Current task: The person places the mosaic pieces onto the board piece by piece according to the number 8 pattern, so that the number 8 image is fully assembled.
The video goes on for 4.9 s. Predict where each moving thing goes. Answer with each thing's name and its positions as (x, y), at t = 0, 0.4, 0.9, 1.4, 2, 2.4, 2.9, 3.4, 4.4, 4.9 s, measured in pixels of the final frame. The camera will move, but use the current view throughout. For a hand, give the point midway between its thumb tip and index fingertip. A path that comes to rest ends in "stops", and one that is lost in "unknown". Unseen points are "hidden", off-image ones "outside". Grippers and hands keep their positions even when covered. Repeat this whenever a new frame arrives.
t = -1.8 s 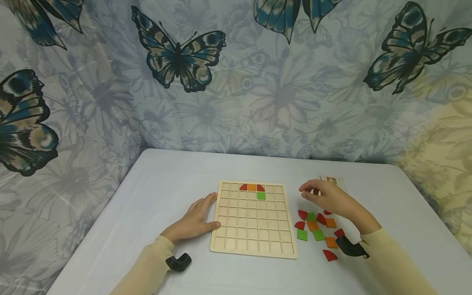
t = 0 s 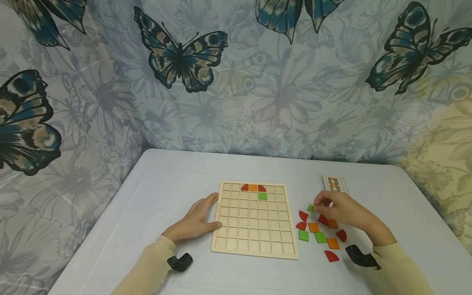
green square tile: (311, 208) (301, 193) (277, 177) (260, 171) (247, 175) (244, 181) (244, 188) (243, 194) stops
right hand: (322, 210) (312, 195) (287, 176) (270, 170) (256, 174) (253, 179) (252, 186) (250, 191) (250, 192) (260, 188)

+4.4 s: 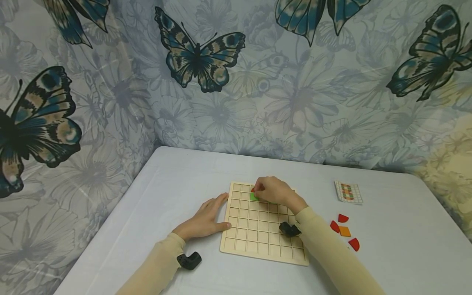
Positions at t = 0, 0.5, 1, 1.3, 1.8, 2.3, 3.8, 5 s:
right hand: (261, 194) (271, 191) (295, 199) (313, 202) (332, 217) (339, 237) (338, 250) (325, 226)

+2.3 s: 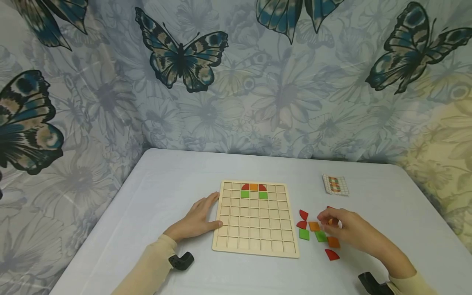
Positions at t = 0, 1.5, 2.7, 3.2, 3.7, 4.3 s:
red quarter-circle tile: (304, 215) (304, 215) (304, 215) (302, 212) (307, 205) (294, 193)
right hand: (326, 228) (326, 241) (313, 219) (306, 217) (309, 210) (298, 194)

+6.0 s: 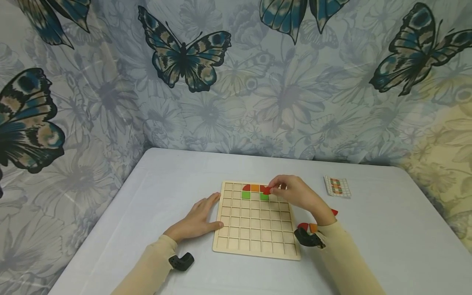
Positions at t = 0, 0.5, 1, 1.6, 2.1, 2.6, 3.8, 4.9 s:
red quarter-circle tile: (267, 191) (265, 201) (264, 205) stops
orange square tile: (313, 227) (313, 227) (313, 227) (313, 227) (313, 227) (313, 227) (315, 228) (294, 196)
right hand: (277, 190) (272, 199) (272, 203) (271, 203) (271, 200) (291, 185) (320, 231) (303, 196)

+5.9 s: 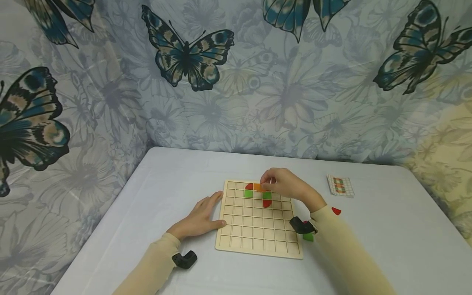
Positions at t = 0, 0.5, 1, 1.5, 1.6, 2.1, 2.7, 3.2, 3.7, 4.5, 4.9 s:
orange square tile: (260, 188) (258, 199) (257, 203) stops
right hand: (268, 187) (265, 197) (263, 200) (265, 201) (264, 200) (263, 203) (271, 192) (313, 196) (340, 207) (333, 221) (333, 222)

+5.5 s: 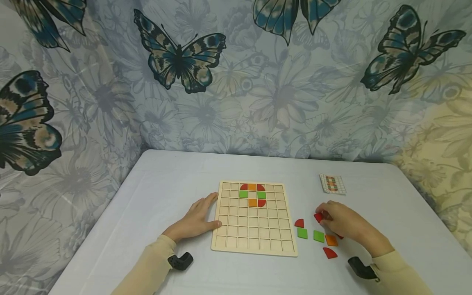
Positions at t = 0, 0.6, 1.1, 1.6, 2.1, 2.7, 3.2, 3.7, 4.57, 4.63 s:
red quarter-circle tile: (319, 217) (312, 214) (304, 199) (292, 191) (271, 182) (251, 185) (244, 189) (244, 195) stops
right hand: (326, 221) (322, 219) (314, 202) (299, 191) (279, 183) (259, 184) (253, 189) (252, 195) stops

